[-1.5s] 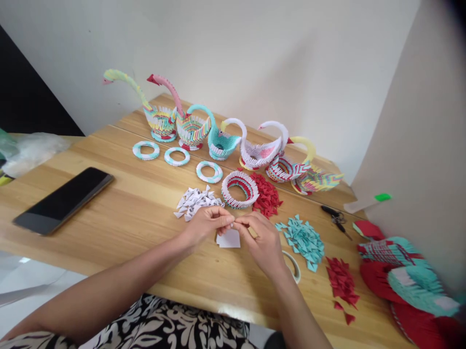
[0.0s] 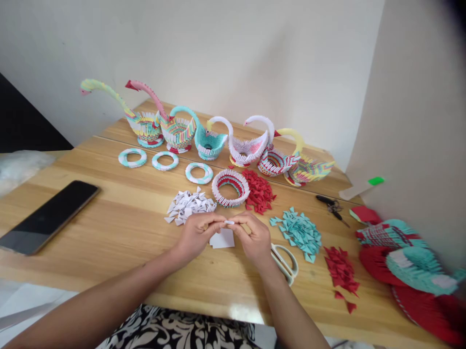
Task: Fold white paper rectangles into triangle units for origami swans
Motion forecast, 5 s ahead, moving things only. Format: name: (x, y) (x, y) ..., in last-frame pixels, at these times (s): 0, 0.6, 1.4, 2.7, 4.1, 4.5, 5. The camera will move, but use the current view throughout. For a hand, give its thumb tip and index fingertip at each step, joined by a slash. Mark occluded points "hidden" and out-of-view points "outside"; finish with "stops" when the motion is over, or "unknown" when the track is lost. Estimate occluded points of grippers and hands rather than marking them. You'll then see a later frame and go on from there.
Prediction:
white paper piece: hidden hidden hidden hidden (219, 234) (219, 234) (223, 211)
left hand: (225, 221)/(228, 226) (226, 223)/(227, 227) (226, 221)/(225, 229) (221, 215)/(219, 223) (217, 230)/(217, 232) (218, 231)/(216, 237) (216, 212)/(209, 220)
right hand: (230, 223)/(228, 223) (231, 223)/(228, 224) (231, 222)/(228, 224) (229, 221)/(226, 220) (223, 234)/(223, 238) (223, 236)/(221, 240) (247, 215)/(243, 204)

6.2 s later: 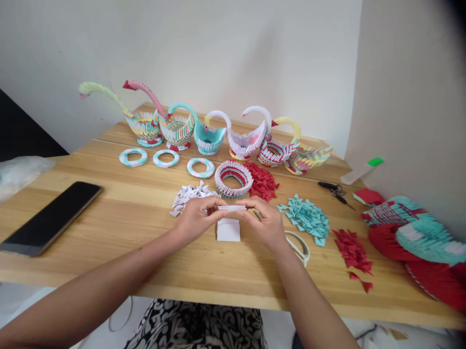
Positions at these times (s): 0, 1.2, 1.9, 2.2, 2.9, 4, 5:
white paper piece: (232, 208) (224, 212) (230, 210) (230, 209) (230, 199) (228, 207) (230, 209)
left hand: (229, 210)/(227, 211) (226, 213)/(226, 218) (228, 212)/(223, 220) (230, 213)/(222, 221) (224, 200)/(219, 206) (228, 205)/(223, 217) (228, 212)/(227, 217)
right hand: (238, 210)/(235, 205) (235, 211)/(234, 215) (233, 212)/(232, 209) (233, 211)/(232, 203) (240, 203)/(238, 190) (238, 211)/(229, 215) (234, 214)/(231, 217)

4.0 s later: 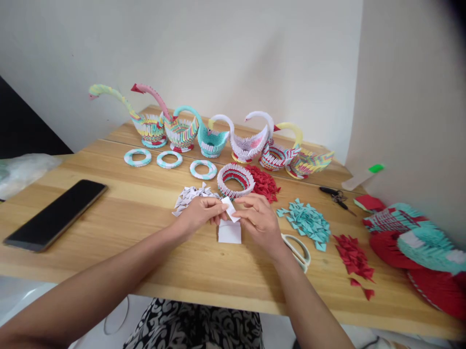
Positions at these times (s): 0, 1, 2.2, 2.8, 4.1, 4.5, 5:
white paper piece: (230, 208) (232, 210) (236, 213) (232, 214) (230, 218) (230, 218) (234, 216)
left hand: (230, 206)/(225, 218) (230, 213)/(230, 218) (236, 221)/(234, 219) (225, 215)/(226, 219) (233, 217)/(226, 226) (234, 220)/(227, 228) (232, 216)/(230, 224)

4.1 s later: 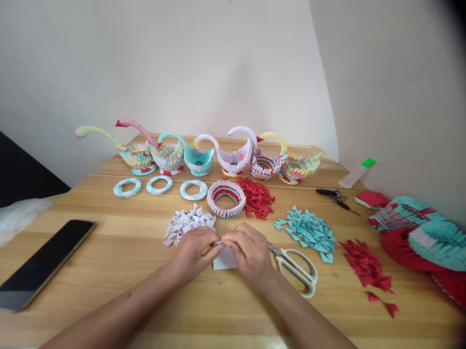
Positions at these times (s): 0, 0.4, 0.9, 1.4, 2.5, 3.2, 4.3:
white paper piece: (218, 243) (219, 243) (222, 240) (224, 242) (222, 231) (217, 226) (219, 231)
left hand: (222, 242)/(216, 253) (223, 245)/(218, 254) (220, 241)/(219, 251) (223, 239)/(223, 244) (220, 236)/(221, 223) (221, 232)/(222, 236) (217, 237)/(220, 248)
right hand: (228, 239)/(223, 243) (222, 241)/(222, 247) (228, 234)/(223, 237) (228, 235)/(227, 242) (228, 234)/(226, 233) (231, 236)/(220, 238) (228, 231)/(228, 231)

